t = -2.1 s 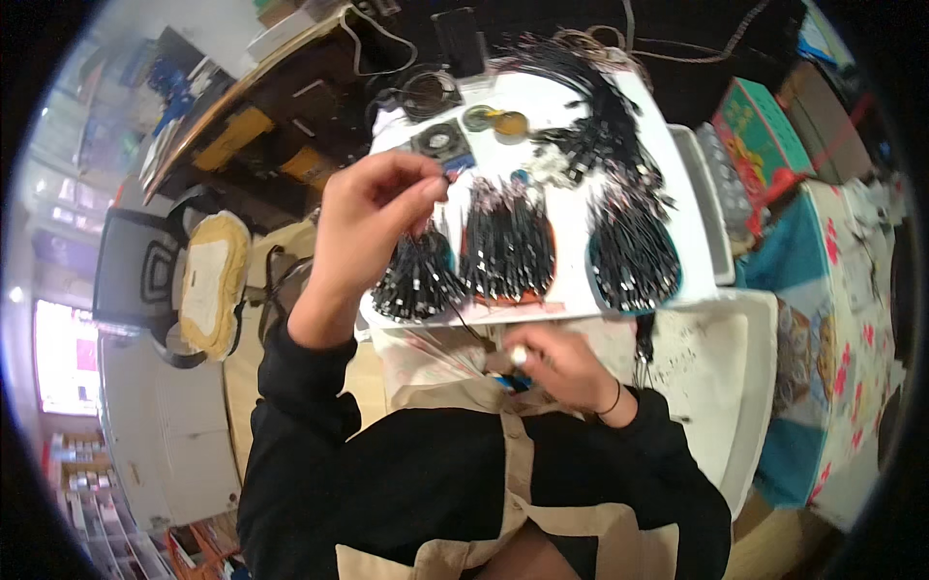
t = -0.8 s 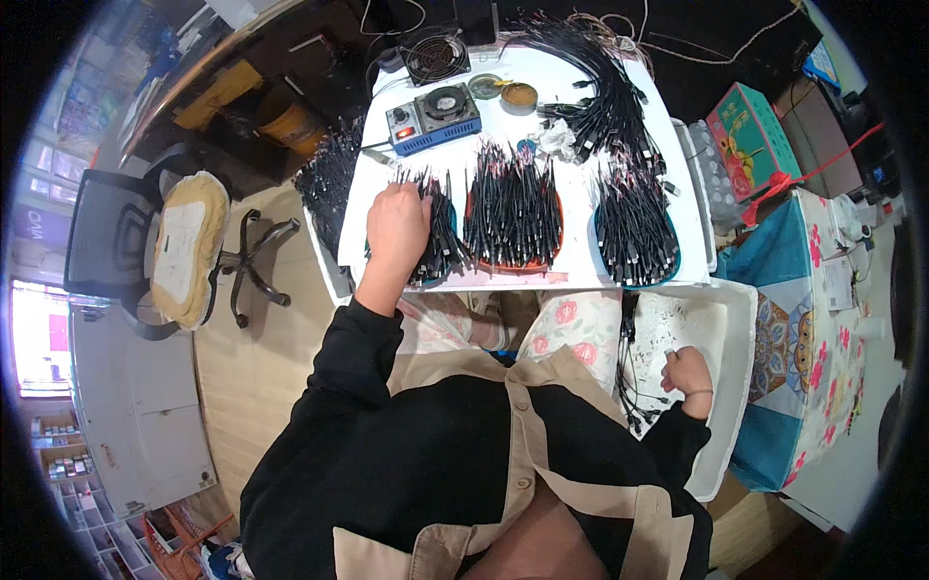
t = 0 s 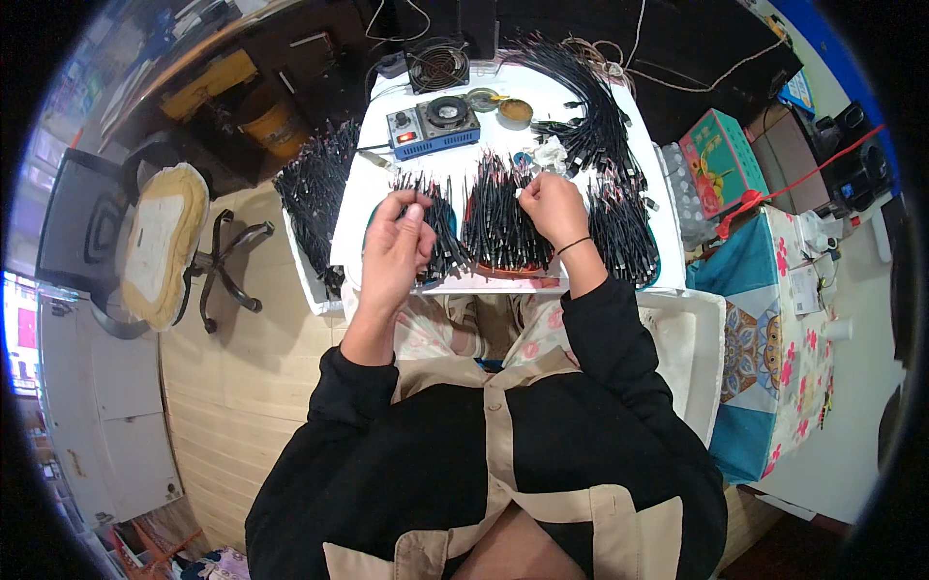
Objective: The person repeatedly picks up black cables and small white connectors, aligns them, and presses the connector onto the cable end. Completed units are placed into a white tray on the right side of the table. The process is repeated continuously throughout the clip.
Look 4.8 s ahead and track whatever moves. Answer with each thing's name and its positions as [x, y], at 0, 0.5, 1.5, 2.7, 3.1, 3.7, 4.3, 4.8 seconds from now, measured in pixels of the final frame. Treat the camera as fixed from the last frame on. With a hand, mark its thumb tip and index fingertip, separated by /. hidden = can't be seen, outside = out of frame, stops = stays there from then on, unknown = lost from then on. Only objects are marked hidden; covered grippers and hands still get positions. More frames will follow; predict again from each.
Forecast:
short black cable: [412, 239] [442, 295] [500, 316] [527, 314] [521, 293] [522, 290] [525, 340] [507, 387]
short black cable: [520, 215] [529, 220] [514, 325] [535, 311] [524, 293] [525, 291] [527, 340] [507, 390]
short black cable: hidden hidden hidden hidden [625, 250] [589, 301] [540, 318] [510, 387]
left hand: [419, 210]/[429, 208] [447, 231]/[466, 230] [511, 294]/[528, 305] [528, 320]/[543, 310] [528, 274]/[540, 272] [535, 255]/[550, 248] [537, 299]/[552, 296] [531, 315]/[545, 333]
right hand: [526, 193]/[533, 196] [534, 197]/[538, 191] [530, 294]/[535, 287] [550, 298]/[529, 282] [635, 232]/[642, 234] [595, 277]/[592, 270] [574, 296]/[572, 283] [557, 319]/[560, 303]

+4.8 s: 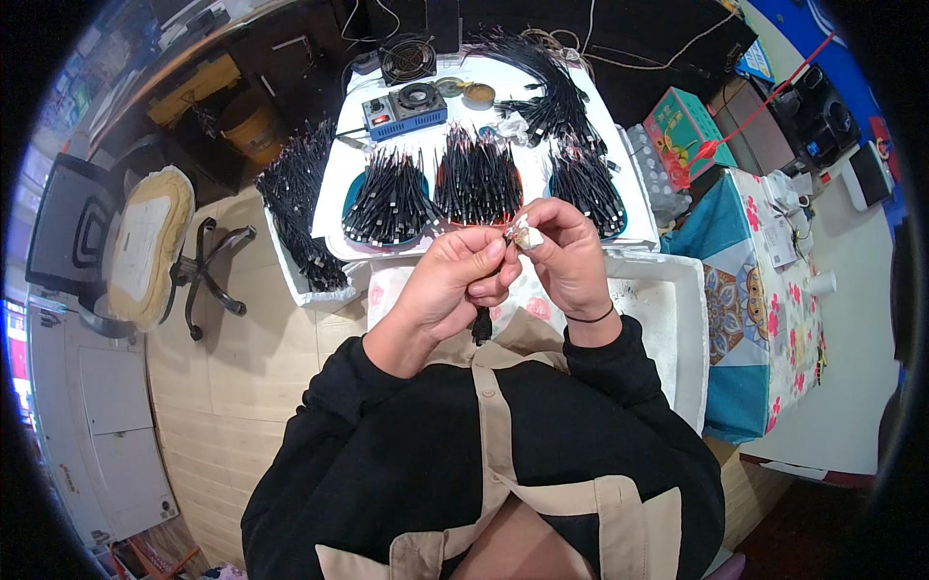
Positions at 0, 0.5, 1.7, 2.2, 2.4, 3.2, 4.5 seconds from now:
short black cable: [483, 312] [486, 311] [480, 223] [469, 240] [465, 261] [438, 298] [473, 313]
short black cable: [483, 315] [485, 314] [480, 223] [471, 243] [465, 264] [440, 302] hidden
short black cable: [486, 312] [488, 311] [483, 223] [474, 243] [468, 264] [443, 301] hidden
long black USB cable: hidden hidden [571, 97] [583, 50] [586, 43] [462, 298] [476, 333]
left hand: [498, 238]/[513, 255] [513, 255]/[525, 272] [486, 196]/[498, 202] [470, 194]/[480, 201] [462, 206]/[474, 215] [423, 215]/[444, 229] [480, 277]/[493, 268]
right hand: [523, 239]/[524, 225] [538, 247]/[521, 240] [569, 71]/[572, 74] [590, 4]/[587, 3] outside [488, 329]/[487, 315] [510, 286]/[511, 270]

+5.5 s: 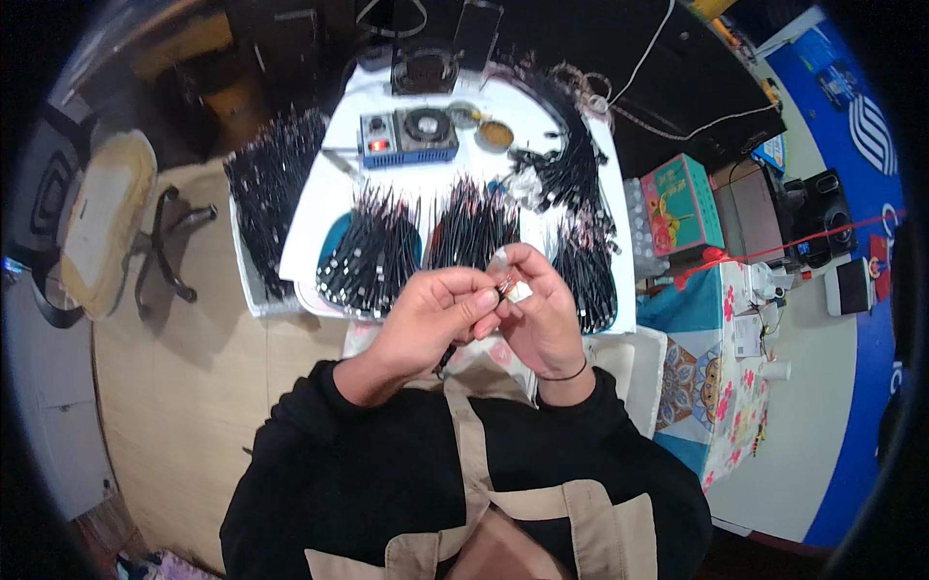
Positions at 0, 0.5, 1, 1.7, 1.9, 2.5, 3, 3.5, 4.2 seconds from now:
short black cable: [449, 352] [493, 362] [500, 411] [492, 397] [485, 393] [474, 415] [491, 419] [490, 407] [487, 414]
long black USB cable: [444, 360] hidden hidden hidden hidden [421, 459] [424, 460] hidden hidden
left hand: [491, 293]/[503, 305] [487, 365]/[498, 371] [493, 414]/[504, 416] [484, 402]/[493, 404] [480, 399]/[490, 402] [472, 419]/[480, 425] [487, 424]/[490, 431] [483, 417]/[486, 403] [469, 421]/[483, 407]
right hand: [513, 291]/[503, 270] [513, 351]/[498, 339] [512, 398]/[506, 370] [499, 388]/[489, 347] [494, 377]/[492, 350] [558, 381]/[551, 374] [514, 416]/[515, 409] [521, 412]/[522, 400] [508, 417]/[496, 418]

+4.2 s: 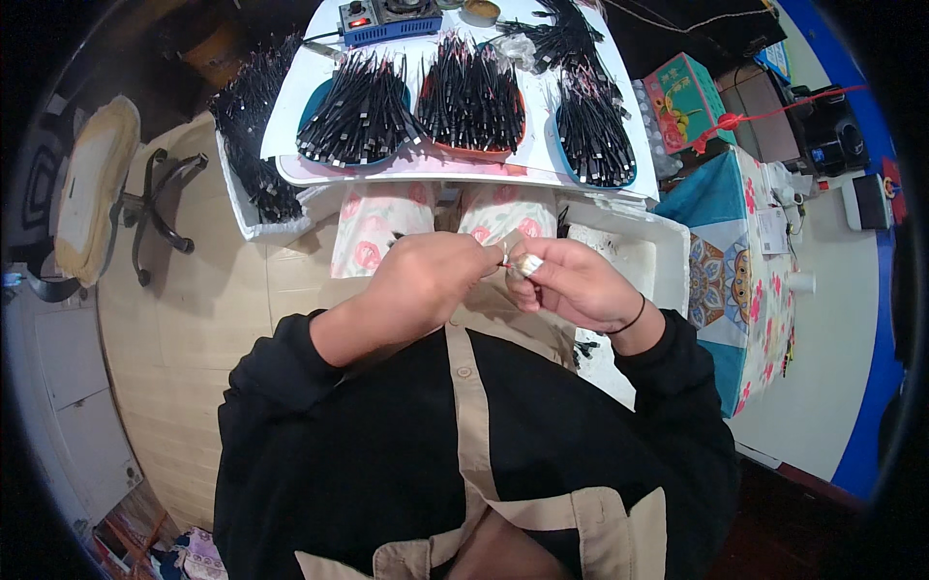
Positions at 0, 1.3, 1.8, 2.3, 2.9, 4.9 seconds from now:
short black cable: [501, 262] [502, 289] [487, 290] [479, 272] [479, 47] [375, 4]
long black USB cable: hidden hidden hidden hidden [476, 114] [327, 103]
left hand: [479, 274]/[495, 252] [484, 293]/[500, 279] [477, 288]/[491, 283] [469, 279]/[484, 268] [494, 26]/[497, 27] [378, 4]/outside
right hand: [528, 265]/[513, 269] [518, 288]/[508, 287] [515, 297]/[513, 282] [510, 284]/[506, 256] [536, 192]/[526, 163] [443, 254]/[436, 245]

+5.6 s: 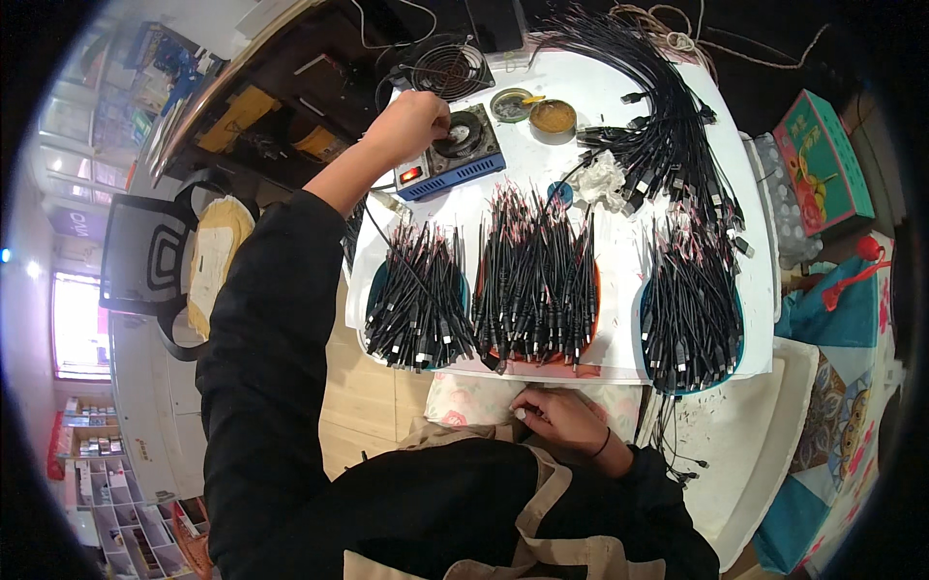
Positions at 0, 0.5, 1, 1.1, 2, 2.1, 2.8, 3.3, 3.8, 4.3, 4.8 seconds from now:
short black cable: hidden hidden [358, 274] [350, 429] [725, 397] [695, 371] [690, 349] [689, 345] hidden hidden hidden
long black USB cable: [406, 268] [405, 266] [470, 392] [452, 433] [703, 462] [678, 440] hidden hidden hidden hidden hidden
left hand: [440, 134]/[441, 127] [441, 133]/[439, 128] [396, 269]/[384, 253] [393, 425]/[375, 424] [407, 369]/[414, 351] [397, 364]/[405, 348] [401, 355]/[408, 343] [398, 358]/[407, 345] [395, 349]/[401, 334] [448, 262]/[432, 260] [452, 248]/[440, 248]
right hand: [525, 417]/[519, 408] [526, 417]/[522, 407] [533, 430]/[532, 419] [538, 451]/[534, 433] [707, 422]/[709, 421] [683, 398]/[689, 397] [685, 350]/[689, 349] [686, 347]/[694, 339] [689, 353]/[692, 358] [664, 423]/[666, 429] [631, 266]/[630, 274]

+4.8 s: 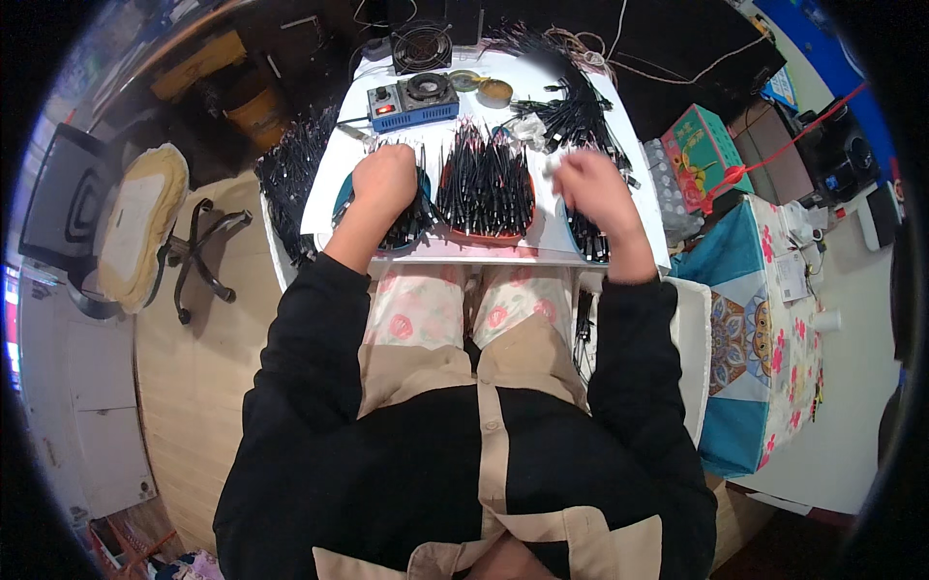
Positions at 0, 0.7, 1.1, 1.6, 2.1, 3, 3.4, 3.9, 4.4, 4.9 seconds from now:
short black cable: hidden [392, 185] [375, 191] [390, 248] [404, 242] [398, 262] [435, 302] [447, 329] [453, 358] [450, 350]
short black cable: hidden hidden hidden hidden [505, 168] [492, 120] [455, 289] [457, 337] [462, 363] [456, 348]
left hand: [412, 168]/[399, 169] [395, 171]/[388, 176] [384, 169]/[391, 161] [402, 181]/[413, 183] [414, 212]/[420, 215] [403, 205]/[412, 206] [440, 242]/[446, 237] [471, 280]/[474, 273] [476, 289]/[490, 291] [470, 303]/[479, 301]
right hand: [556, 175]/[553, 184] [499, 170]/[517, 180] [530, 147]/[540, 151] [567, 149]/[570, 148] [506, 151]/[518, 155] [500, 89]/[496, 83] [472, 245]/[466, 224] [500, 286]/[500, 264] [505, 287]/[507, 267] [503, 303]/[506, 281]

